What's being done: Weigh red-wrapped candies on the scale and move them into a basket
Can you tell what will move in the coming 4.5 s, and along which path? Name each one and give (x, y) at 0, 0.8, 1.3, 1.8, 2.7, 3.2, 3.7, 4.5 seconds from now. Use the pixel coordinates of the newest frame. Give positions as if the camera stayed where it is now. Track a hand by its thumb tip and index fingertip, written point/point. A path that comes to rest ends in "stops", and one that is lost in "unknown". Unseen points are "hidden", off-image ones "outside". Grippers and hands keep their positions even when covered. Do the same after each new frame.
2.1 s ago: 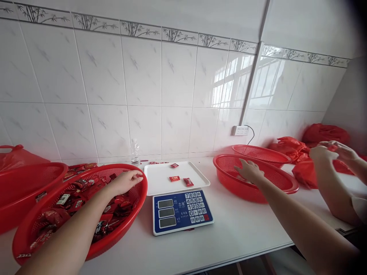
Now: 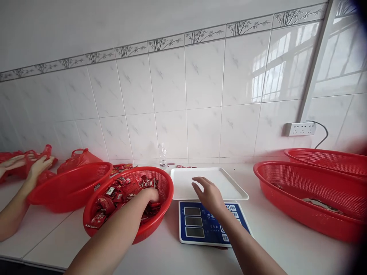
red and white wrapped candy: hidden (158, 180) (198, 188) (201, 185) (200, 186) (200, 186) (203, 186) (208, 191)
red and white wrapped candy: hidden hidden hidden hidden (160, 189) (166, 167) (196, 186) (196, 186)
right hand: (195, 183)/(192, 180) (206, 184)/(201, 182) (206, 184)/(200, 182) (206, 184)/(201, 183) (205, 184)/(201, 183) (206, 184)/(202, 183) (206, 184)/(202, 181) (200, 188)/(197, 185)

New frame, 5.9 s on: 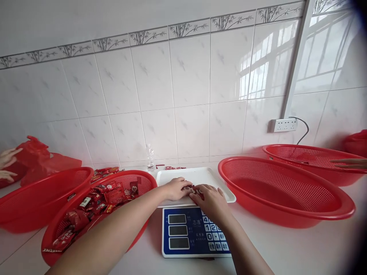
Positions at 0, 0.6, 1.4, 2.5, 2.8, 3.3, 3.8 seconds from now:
red wrapped candy: hidden hidden (141, 197) (190, 182) (191, 183) hidden hidden
handful of red wrapped candies: hidden hidden hidden (201, 192) (194, 190) stops
left hand: (192, 192)/(195, 187) (149, 174)/(150, 173) (140, 205)/(139, 202) (196, 183)/(190, 174) (188, 168)/(188, 168) (139, 190)/(141, 190) (145, 205)/(144, 203)
right hand: (193, 192)/(194, 191) (196, 187)/(194, 180) (194, 187)/(192, 184) (210, 175)/(205, 173) (204, 183)/(199, 181) (201, 183)/(198, 181) (198, 183)/(196, 182)

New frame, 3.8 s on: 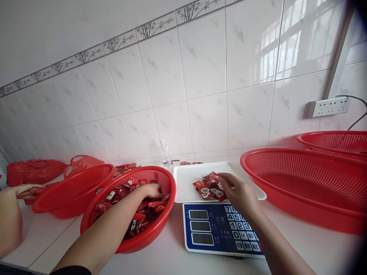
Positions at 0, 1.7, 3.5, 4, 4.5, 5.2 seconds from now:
handful of red wrapped candies: (213, 185) (213, 185) (213, 185) (210, 184) (207, 186) (224, 162)
left hand: (164, 199)/(162, 197) (159, 199)/(160, 194) (188, 191)/(187, 179) (187, 190)/(187, 182) stops

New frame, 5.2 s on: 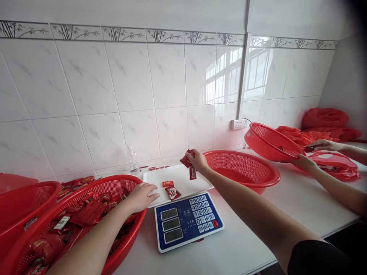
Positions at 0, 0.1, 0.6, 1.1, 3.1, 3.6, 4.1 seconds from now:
handful of red wrapped candies: (189, 163) (196, 159) (221, 172) stops
left hand: (159, 194)/(158, 190) (159, 194)/(158, 190) (159, 194)/(158, 190) (159, 195)/(159, 189) (133, 214)/(132, 214) (122, 241)/(131, 218) unknown
right hand: (187, 153)/(189, 156) (195, 149)/(196, 152) (207, 157)/(211, 155) (163, 191)/(163, 185) (179, 186)/(174, 185) stops

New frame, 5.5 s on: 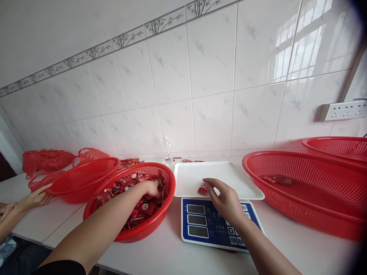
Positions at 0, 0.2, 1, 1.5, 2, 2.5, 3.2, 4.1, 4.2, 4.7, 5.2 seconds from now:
small red wrapped candy: (202, 189) (202, 189) (204, 189) (195, 189) hidden hidden hidden hidden hidden hidden hidden
red wrapped candy: hidden (161, 192) (166, 162) (209, 180) (150, 150) hidden hidden hidden hidden hidden hidden
bunch of red candy packets: hidden hidden hidden hidden hidden hidden hidden hidden (157, 180) (191, 165) (197, 178)
left hand: (162, 198)/(161, 184) (160, 208)/(164, 191) (171, 168)/(171, 162) (208, 187)/(213, 177) (149, 152)/(151, 153) (149, 183)/(149, 183) (147, 160)/(147, 158) unknown
right hand: (207, 184)/(203, 181) (207, 183)/(202, 181) (204, 187)/(200, 187) (220, 176)/(215, 171) (219, 177)/(218, 174) (215, 180)/(213, 177) (216, 180)/(211, 177) (213, 181)/(208, 179) (214, 181)/(209, 178) (221, 176)/(216, 172) (214, 183)/(209, 178)

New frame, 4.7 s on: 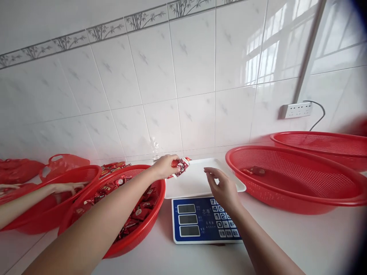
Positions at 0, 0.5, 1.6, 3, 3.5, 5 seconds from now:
bunch of red candy packets: (179, 166) (186, 178) (192, 177) (188, 178) stops
handful of dark red candy packets: hidden hidden hidden hidden (143, 187) (241, 182)
left hand: (179, 170)/(181, 165) (181, 172)/(187, 164) (190, 175)/(188, 164) unknown
right hand: (208, 174)/(204, 170) (203, 182)/(198, 177) (203, 180)/(198, 176) (202, 178)/(198, 177) (205, 176)/(202, 174) (239, 165)/(225, 167)

